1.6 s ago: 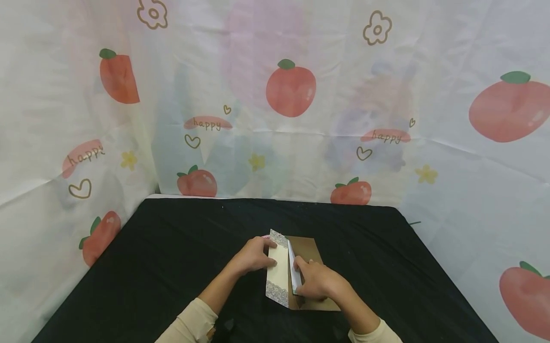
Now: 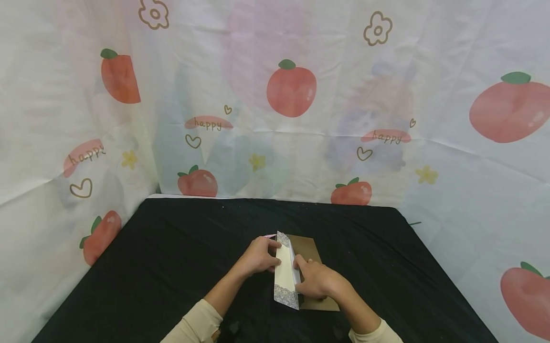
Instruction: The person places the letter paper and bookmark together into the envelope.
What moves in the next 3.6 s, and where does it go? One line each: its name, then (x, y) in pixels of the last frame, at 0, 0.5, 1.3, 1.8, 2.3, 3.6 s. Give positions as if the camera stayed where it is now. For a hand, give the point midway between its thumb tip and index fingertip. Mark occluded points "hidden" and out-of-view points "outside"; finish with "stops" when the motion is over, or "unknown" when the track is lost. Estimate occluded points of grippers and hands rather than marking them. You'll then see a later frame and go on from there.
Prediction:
left hand: (290, 254) (290, 250) (293, 255) (296, 257) (295, 253) (289, 243)

